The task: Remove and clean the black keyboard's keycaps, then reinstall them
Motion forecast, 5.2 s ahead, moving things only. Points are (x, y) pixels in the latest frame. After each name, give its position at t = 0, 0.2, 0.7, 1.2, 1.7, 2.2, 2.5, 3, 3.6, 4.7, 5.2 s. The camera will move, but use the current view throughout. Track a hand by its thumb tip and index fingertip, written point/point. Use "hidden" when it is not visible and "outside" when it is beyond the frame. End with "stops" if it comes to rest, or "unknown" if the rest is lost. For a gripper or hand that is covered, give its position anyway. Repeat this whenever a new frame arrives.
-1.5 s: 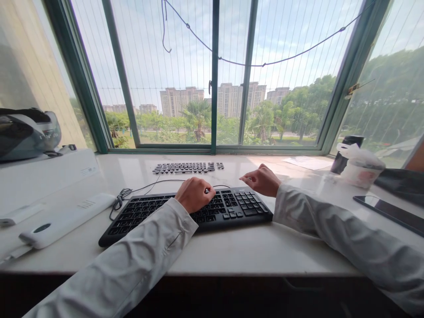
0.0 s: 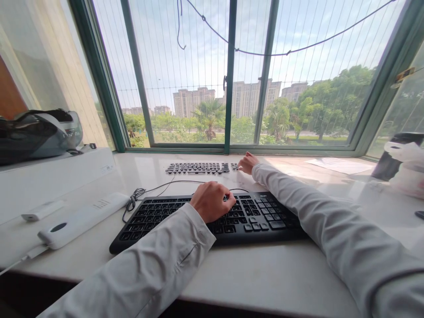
small black keycap: hidden hidden (242, 168) (256, 190) (256, 207) (256, 211) stops
left hand: (232, 195)/(226, 203) (231, 195)/(225, 203) (231, 194)/(226, 201) (234, 194)/(228, 203) (243, 205)/(241, 210) (244, 208)/(240, 213) (245, 209)/(249, 212) (249, 216)/(259, 211) (248, 217)/(258, 212) (249, 217)/(257, 213) (249, 218)/(259, 209)
right hand: (239, 169)/(240, 168) (239, 168)/(242, 170) (243, 169)/(243, 168) (258, 193)/(258, 191) (259, 210)/(258, 210) (262, 214)/(268, 217) (257, 213)/(260, 211) (263, 217)/(261, 216) (257, 210)/(256, 207) stops

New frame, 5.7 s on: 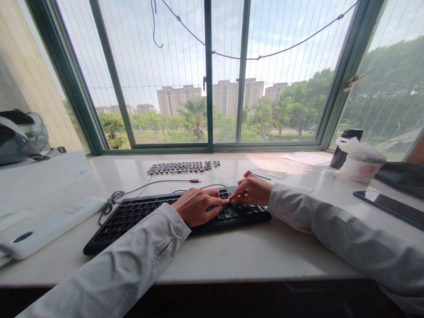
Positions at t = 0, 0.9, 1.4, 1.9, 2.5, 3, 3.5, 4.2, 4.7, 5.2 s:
left hand: (221, 207)/(230, 203) (222, 208)/(230, 204) (221, 209)/(231, 206) (224, 208)/(229, 210) (222, 207)/(229, 204) (208, 188)/(211, 187) (211, 182)/(208, 184) unknown
right hand: (231, 204)/(229, 201) (231, 203)/(228, 199) (231, 203)/(232, 203) (234, 205)/(243, 209) (234, 202)/(237, 205) (234, 205)/(231, 206) (243, 187)/(245, 189) (243, 189)/(241, 187) stops

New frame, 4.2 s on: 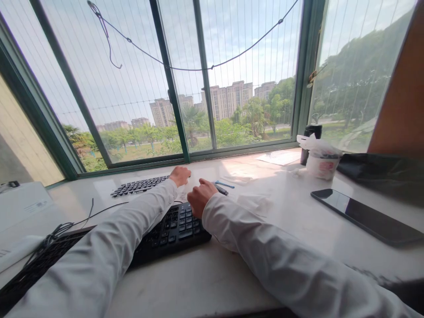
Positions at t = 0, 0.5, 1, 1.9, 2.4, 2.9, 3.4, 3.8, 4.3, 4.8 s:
small black keycap: hidden hidden hidden hidden hidden (177, 193) (177, 196) (178, 200) (178, 204) (177, 204)
right hand: (193, 206)/(194, 203) (193, 205)/(193, 202) (193, 203)/(195, 202) (194, 204)/(195, 202) (194, 204)/(196, 202) (182, 195)/(188, 199) (179, 198)/(183, 198) stops

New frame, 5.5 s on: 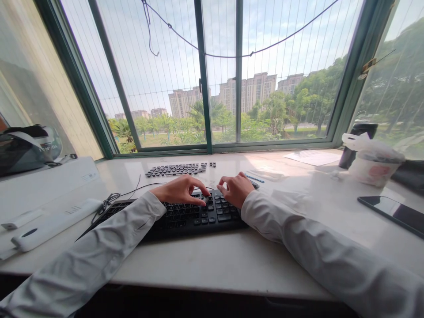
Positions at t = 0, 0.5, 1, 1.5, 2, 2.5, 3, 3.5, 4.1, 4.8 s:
left hand: (205, 206)/(209, 197) (203, 210)/(207, 202) (207, 211)/(207, 204) (207, 210)/(206, 206) (207, 209)/(208, 206) (204, 196)/(205, 194) (199, 188)/(199, 189) (199, 188)/(199, 189) (198, 188)/(198, 188) (199, 183)/(199, 183)
right hand: (218, 186)/(220, 187) (218, 189)/(220, 189) (217, 189)/(219, 190) (208, 202)/(210, 204) (213, 208)/(210, 213) (212, 204)/(206, 206) (209, 209)/(205, 211) (214, 209)/(213, 212) (209, 208)/(215, 212) (208, 209)/(218, 212)

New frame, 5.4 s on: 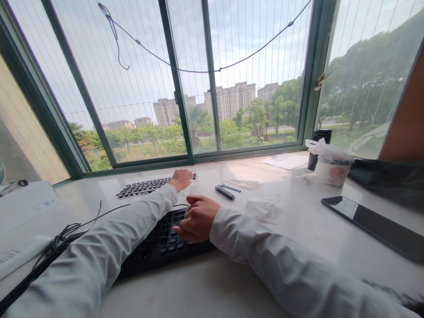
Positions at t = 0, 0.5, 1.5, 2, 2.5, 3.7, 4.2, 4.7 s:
small black keycap: hidden hidden (179, 205) (180, 210) (181, 211) (182, 216) (184, 219) (184, 221)
left hand: (191, 182)/(191, 181) (195, 179)/(194, 179) (176, 208)/(173, 213) (178, 215)/(182, 213) (179, 212)/(183, 209) (180, 217)/(185, 213) (181, 220)/(184, 221) (180, 224)/(183, 221)
right hand: (175, 230)/(192, 230) (174, 228)/(190, 229) (182, 209)/(189, 198) (179, 211)/(188, 207) (180, 209)/(187, 211) (180, 213)/(186, 213) (187, 212)/(191, 212) (187, 212)/(191, 212)

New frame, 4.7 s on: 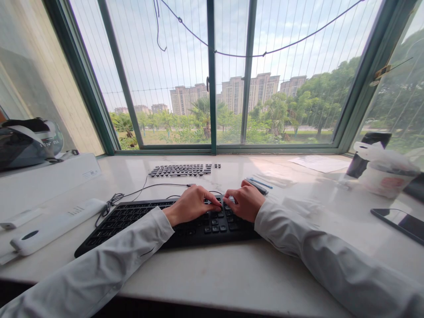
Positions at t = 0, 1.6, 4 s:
right hand: (224, 198)/(225, 200) (222, 210)/(220, 208) (222, 208)/(222, 209)

